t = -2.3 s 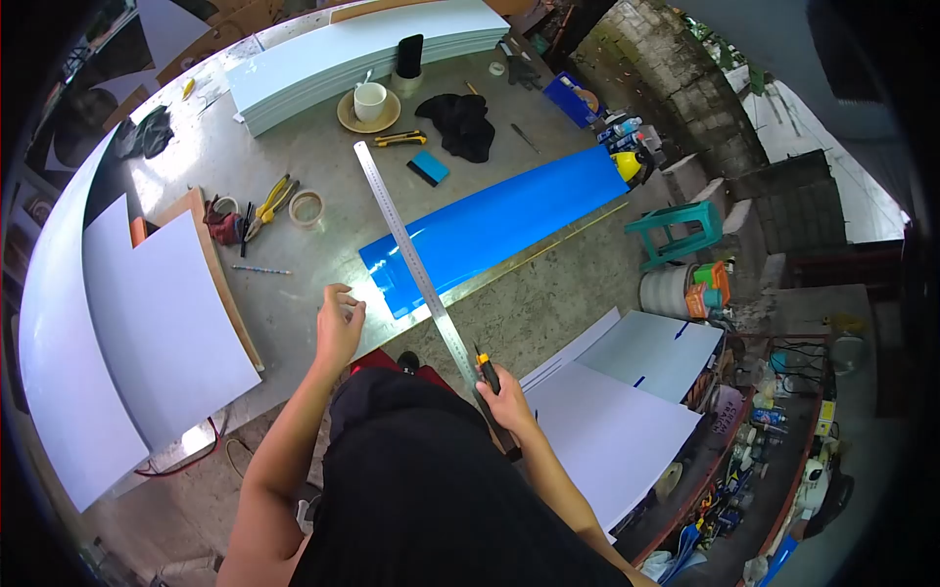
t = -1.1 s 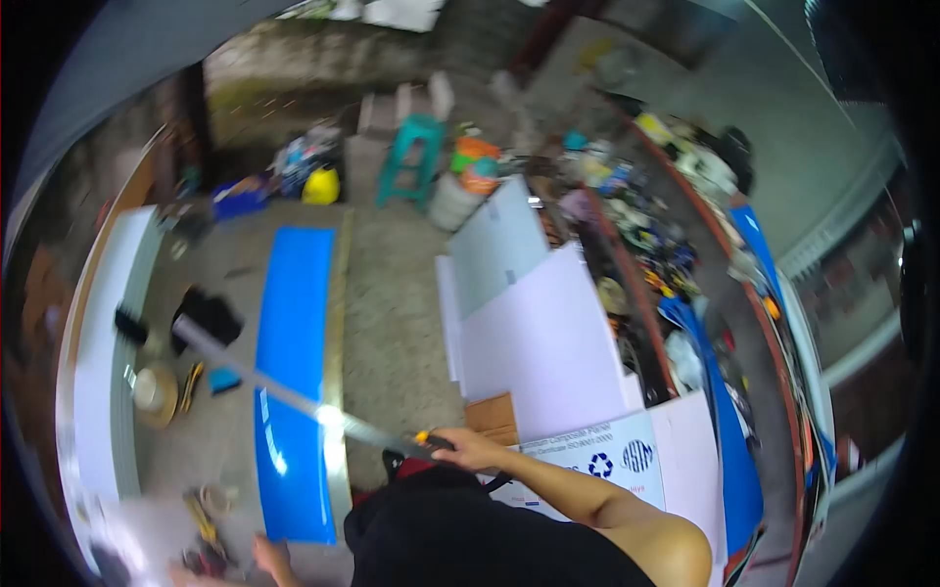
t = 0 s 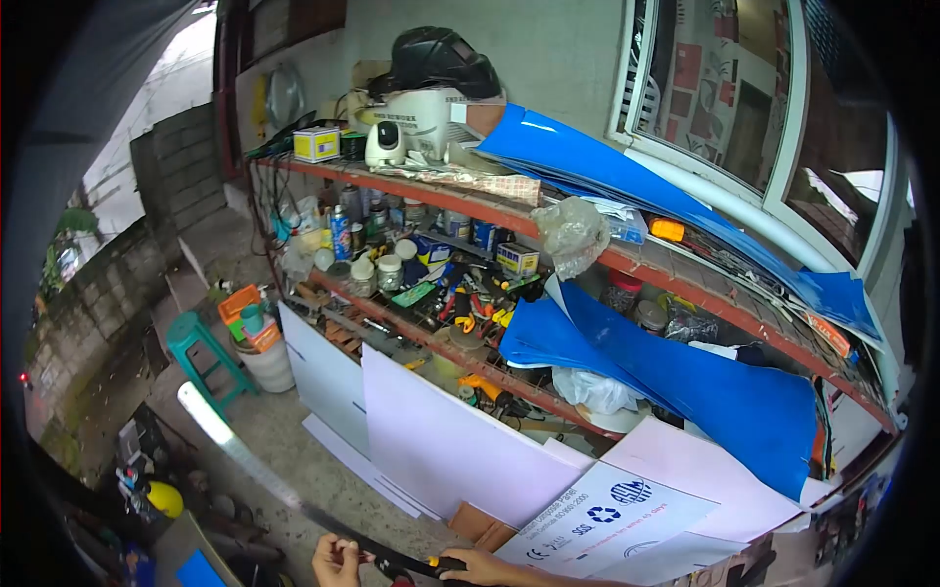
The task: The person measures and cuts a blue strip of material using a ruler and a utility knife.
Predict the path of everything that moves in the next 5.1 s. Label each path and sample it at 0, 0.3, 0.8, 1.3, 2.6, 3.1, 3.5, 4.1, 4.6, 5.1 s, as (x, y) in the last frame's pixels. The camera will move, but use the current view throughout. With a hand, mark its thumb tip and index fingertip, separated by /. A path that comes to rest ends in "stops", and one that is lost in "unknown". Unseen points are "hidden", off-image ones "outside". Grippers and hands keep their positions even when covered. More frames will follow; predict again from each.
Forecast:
long steel ruler: (286, 495) (388, 382) (672, 366) (744, 378) (762, 364) (758, 358) (752, 338) (758, 318) (761, 322) (712, 333)
yellow and black utility knife: (445, 564) (465, 512) (548, 511) (594, 507) hidden hidden hidden (603, 452) (593, 465) (581, 479)
glossy blue vinyl strip: (646, 188) (646, 188) (646, 188) (637, 192) (613, 163) (615, 161) (608, 155) (598, 158) (602, 167) (634, 190)
left hand: (352, 546)/(348, 538) (368, 421)/(375, 413) (480, 111)/(474, 88) (526, 119)/(527, 110) (523, 62)/(522, 59) (519, 56)/(517, 53) (521, 55)/(520, 50) (521, 59)/(515, 48) (523, 68)/(523, 63) (522, 121)/(517, 108)
right hand: (441, 577)/(439, 563) (446, 517)/(454, 513) (516, 506)/(530, 498) (561, 503)/(576, 497) (571, 492)/(585, 477) (569, 484)/(582, 470) (576, 467)/(586, 458) (572, 458)/(581, 451) (562, 465)/(575, 456) (553, 477)/(566, 463)

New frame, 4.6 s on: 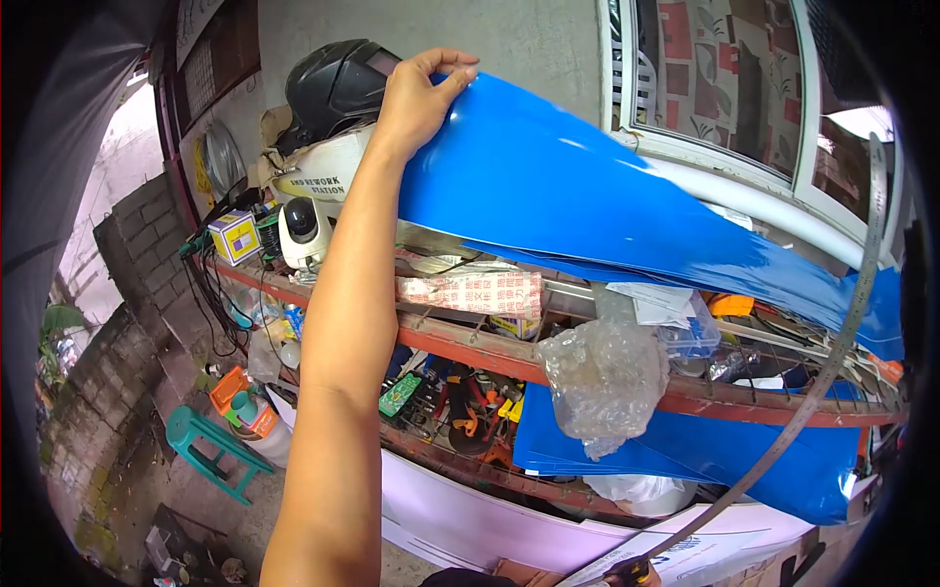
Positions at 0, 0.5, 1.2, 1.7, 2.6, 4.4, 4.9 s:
long steel ruler: (825, 379) (770, 398) (759, 412) (756, 414) (756, 405) (399, 533) outside
yellow and black utility knife: (637, 574) outside outside outside (617, 586) (456, 498) outside
glossy blue vinyl strip: (624, 208) (664, 226) (672, 232) (669, 233) (657, 229) (140, 515) hidden
left hand: (472, 70)/(470, 61) (488, 151)/(477, 131) (459, 180)/(469, 156) (463, 181)/(465, 164) (466, 149)/(467, 136) unknown
right hand: (603, 580)/(616, 568) outside/(607, 577) outside outside outside/(599, 578) (410, 509)/(406, 482) outside

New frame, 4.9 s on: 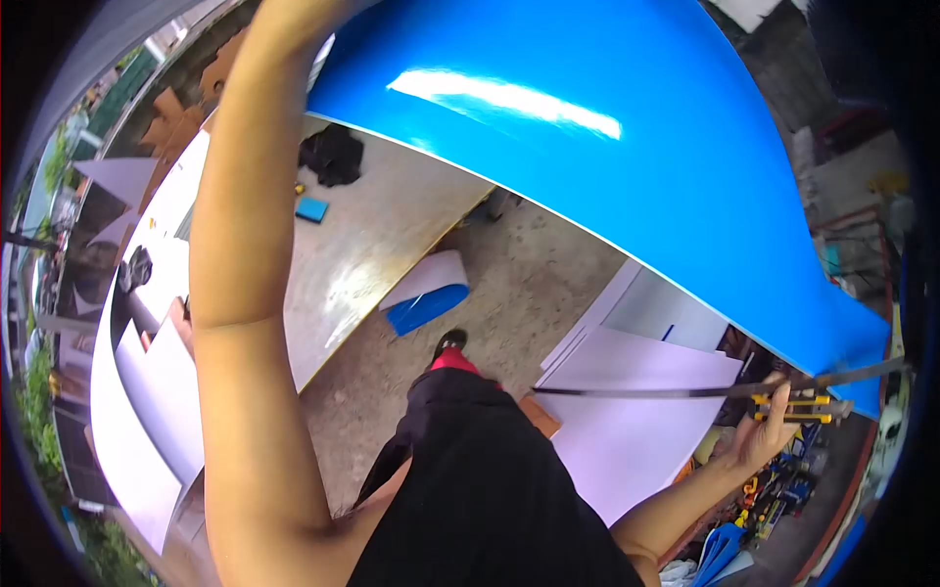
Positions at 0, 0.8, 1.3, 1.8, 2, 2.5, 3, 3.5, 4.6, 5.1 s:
long steel ruler: (764, 389) (572, 133) (610, 110) (666, 149) (641, 154) (437, 172) (379, 290) (376, 297) (348, 303) (372, 274)
yellow and black utility knife: (801, 408) (571, 206) (583, 196) (609, 234) (574, 239) (457, 272) (435, 359) (420, 361) (373, 345) (394, 330)
glossy blue vinyl strip: (661, 161) (410, 263) (366, 229) (376, 119) (342, 117) (353, 222) (330, 241) (325, 251) (319, 272) (320, 275)
left hand: outside (308, 274)/(302, 277) (358, 172)/(352, 166) outside (182, 100)/(174, 103) (272, 281)/(271, 286) (266, 304)/(264, 308) (270, 347)/(255, 339) (288, 322)/(265, 301) (289, 323)/(262, 301)
right hand: (784, 388)/(797, 370) (545, 218)/(551, 202) (556, 210)/(563, 201) (575, 243)/(584, 232) (540, 244)/(556, 231) (438, 292)/(447, 287) (427, 373)/(429, 368) (411, 372)/(415, 369) (364, 356)/(367, 349) (382, 342)/(388, 333)

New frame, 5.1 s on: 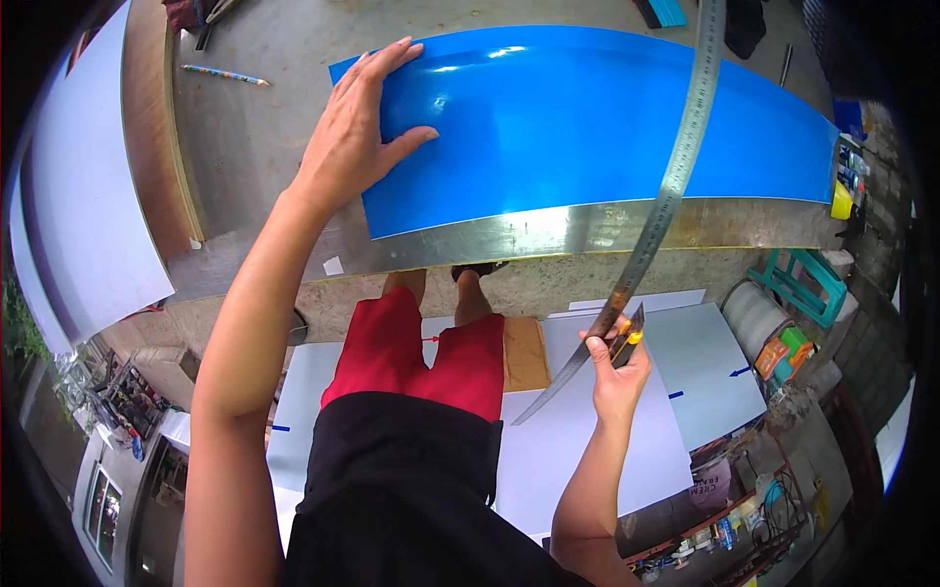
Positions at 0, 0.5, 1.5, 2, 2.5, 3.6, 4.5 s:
long steel ruler: (664, 213) (684, 212) (479, 191) (460, 191) (461, 192) (457, 185) (456, 165)
yellow and black utility knife: (629, 342) (634, 349) (509, 319) (493, 305) (497, 287) stops
left hand: (424, 129)/(407, 40) (397, 116)/(365, 35) (410, 135)/(400, 74) (445, 155)/(438, 65) unknown
right hand: (592, 335)/(603, 318) (595, 343)/(610, 322) (487, 325)/(495, 305) (476, 312)/(486, 288) (475, 293)/(486, 282) stops

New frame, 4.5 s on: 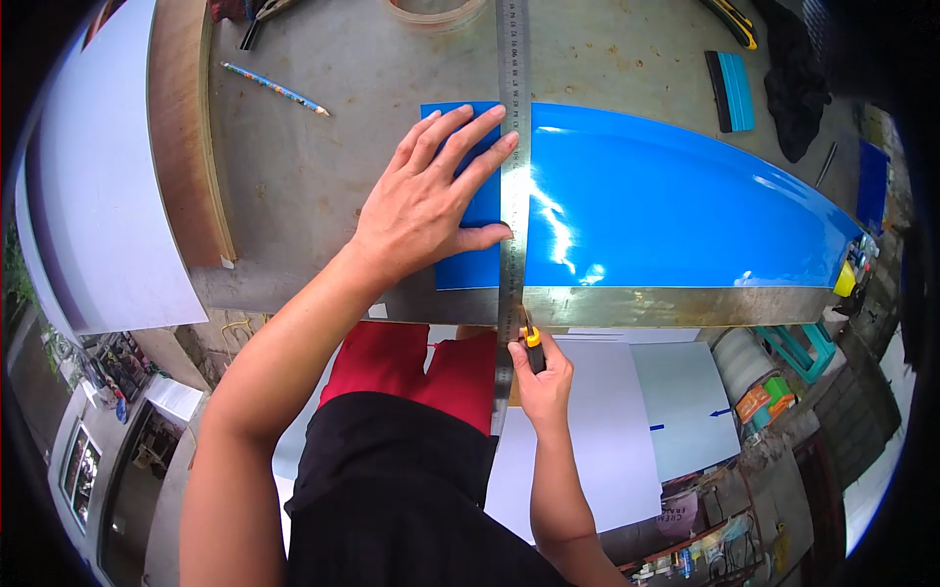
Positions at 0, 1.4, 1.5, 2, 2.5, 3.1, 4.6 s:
long steel ruler: (514, 235) (514, 238) (514, 238) (513, 272) (512, 275) (512, 272) (518, 264)

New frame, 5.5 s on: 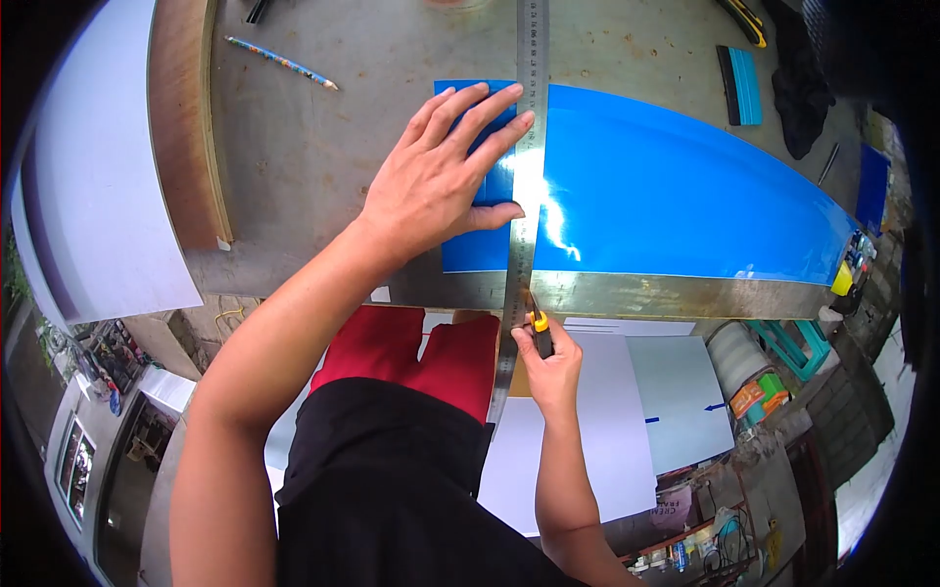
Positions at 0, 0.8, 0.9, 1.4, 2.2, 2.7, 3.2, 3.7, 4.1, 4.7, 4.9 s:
long steel ruler: (524, 235) (528, 199) (528, 199) (527, 200) (524, 213) (522, 241) (522, 249) (522, 252) (523, 247) (528, 192) (529, 183)
yellow and black utility knife: (540, 332) (540, 334) (540, 334) (539, 334) (540, 334) (539, 330) (542, 327) (543, 328) (543, 330) (563, 189) (558, 177)
right hand: (515, 331)/(526, 320) (515, 331)/(525, 323) (515, 331)/(525, 323) (515, 332)/(526, 324) (515, 331)/(527, 322) (517, 329)/(528, 317) (517, 330)/(526, 318) (517, 330)/(526, 318) (524, 333)/(535, 320) (553, 222)/(588, 158) (550, 212)/(577, 151)

